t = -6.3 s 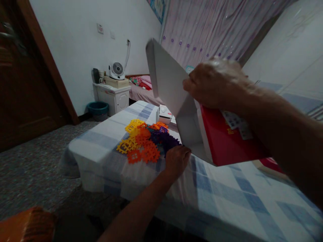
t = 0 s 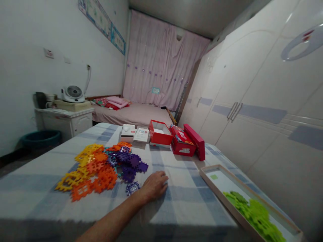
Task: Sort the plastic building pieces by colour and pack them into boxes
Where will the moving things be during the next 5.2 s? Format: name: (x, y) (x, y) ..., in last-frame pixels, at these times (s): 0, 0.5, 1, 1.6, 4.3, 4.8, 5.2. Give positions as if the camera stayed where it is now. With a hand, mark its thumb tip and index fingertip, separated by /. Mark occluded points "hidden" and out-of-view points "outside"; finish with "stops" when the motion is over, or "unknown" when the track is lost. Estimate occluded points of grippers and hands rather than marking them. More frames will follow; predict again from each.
shallow beige box tray: hidden (180, 187) (132, 152) (115, 142) (254, 192) (223, 163) (215, 155)
bunch of lime green building pieces: hidden (203, 179) (144, 157) (125, 158) (142, 164) stops
left hand: (165, 186)/(167, 182) (158, 182)/(154, 172) (147, 185)/(143, 170) (145, 172)/(146, 176) (155, 184)/(158, 185) stops

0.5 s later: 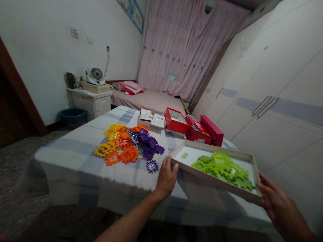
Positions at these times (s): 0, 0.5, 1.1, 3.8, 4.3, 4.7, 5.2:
shallow beige box tray: (216, 168) (182, 132) (167, 121) (276, 192) (242, 160) (234, 151) (234, 151)
bunch of lime green building pieces: (223, 169) (167, 140) (152, 138) (160, 146) stops
left hand: (176, 164)/(171, 156) (165, 165)/(163, 152) (164, 153)/(165, 158) (171, 166)/(174, 167) (170, 165)/(173, 167) (171, 167)/(174, 167) (117, 140)/(108, 133)

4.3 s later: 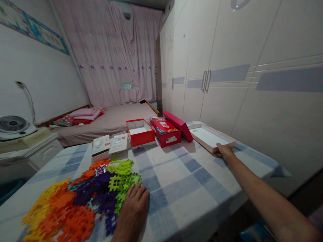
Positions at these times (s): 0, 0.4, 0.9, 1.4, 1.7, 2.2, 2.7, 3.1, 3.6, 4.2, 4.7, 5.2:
shallow beige box tray: (209, 137) (200, 133) stops
bunch of lime green building pieces: (123, 180) (123, 180) (123, 180) (122, 182) (122, 181) (126, 166) (125, 181) (126, 180) (133, 181) (135, 175) (135, 172) (144, 174)
pile of multicoloured building pieces: (78, 198) (78, 198) (78, 198) (94, 196) (96, 193) (93, 193) (101, 194) (106, 195) (104, 200) (110, 195) (115, 192) (122, 191)
left hand: (144, 196)/(150, 193) (145, 198)/(150, 195) (39, 227)/(15, 226) (70, 208)/(49, 205) (95, 191)/(85, 184) (132, 180)/(133, 172) unknown
right hand: (216, 145)/(218, 146) (212, 145)/(211, 143) (153, 177)/(150, 164) (125, 217)/(121, 186) (127, 211)/(123, 186) (130, 204)/(126, 183) (129, 209)/(127, 178) (130, 209)/(126, 179) (132, 202)/(130, 173) (133, 197)/(136, 166) (134, 194)/(136, 167) (143, 182)/(143, 165)

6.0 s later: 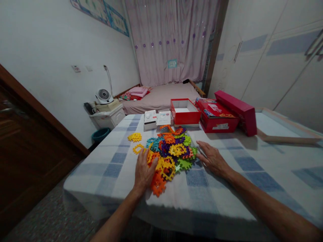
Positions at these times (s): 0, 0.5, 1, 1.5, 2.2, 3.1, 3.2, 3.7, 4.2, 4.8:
bunch of lime green building pieces: (186, 152) (191, 147) (193, 148) (193, 148) hidden hidden hidden hidden hidden hidden
pile of multicoloured building pieces: (168, 153) (169, 155) (171, 156) (173, 157) (176, 154) (181, 153) (182, 153) (183, 153) (184, 147) (186, 147)
left hand: (154, 158)/(149, 149) (186, 146)/(180, 137) (136, 133)/(136, 130) (154, 132)/(155, 131) (163, 130)/(164, 129) (160, 130)/(160, 129) unknown
right hand: (197, 153)/(196, 142) (197, 153)/(195, 143) (199, 153)/(197, 143) (201, 152)/(198, 142) (173, 199)/(162, 178) (204, 157)/(200, 146) (209, 156)/(207, 143) (217, 192)/(214, 165) (204, 165)/(203, 152) (217, 144)/(218, 137)

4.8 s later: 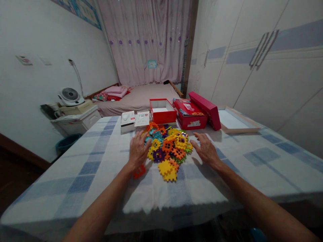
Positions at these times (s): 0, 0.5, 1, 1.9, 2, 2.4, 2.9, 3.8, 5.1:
yellow frame building pieces: hidden hidden hidden hidden hidden hidden (188, 146) (189, 143) (236, 142)
left hand: (150, 141)/(150, 134) (153, 144)/(149, 137) (148, 143)/(149, 139) (163, 153)/(165, 145) (165, 149)/(167, 143) (162, 140)/(164, 138) (161, 141)/(163, 140) (168, 149)/(169, 141) (167, 149)/(169, 142)
right hand: (191, 140)/(192, 134) (192, 147)/(191, 139) (188, 151)/(186, 146) (184, 141)/(184, 142) (187, 141)/(185, 141) (183, 145)/(184, 145) (188, 145)/(188, 136) (190, 141)/(189, 140) (175, 136)/(175, 129)

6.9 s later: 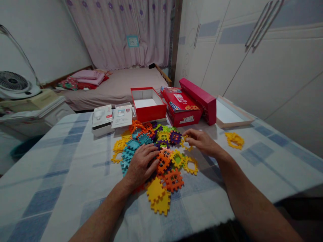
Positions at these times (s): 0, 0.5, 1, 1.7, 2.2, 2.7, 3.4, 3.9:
small stack of yellow building pieces: (188, 161) (187, 162) (191, 169) (199, 173) (204, 169) (231, 139) (234, 143) (234, 143)
left hand: (158, 160)/(161, 155) (158, 160)/(161, 155) (157, 159)/(160, 154) (158, 159)/(160, 154) (158, 160)/(160, 154) (158, 159)/(160, 154) (137, 145)/(141, 146) (140, 145)/(144, 147)
right hand: (185, 140)/(181, 139) (177, 151)/(177, 152) (179, 161)/(177, 159) (194, 165)/(193, 161) (199, 169)/(199, 158) (224, 136)/(227, 130) (169, 134)/(167, 130) (163, 199)/(164, 200)

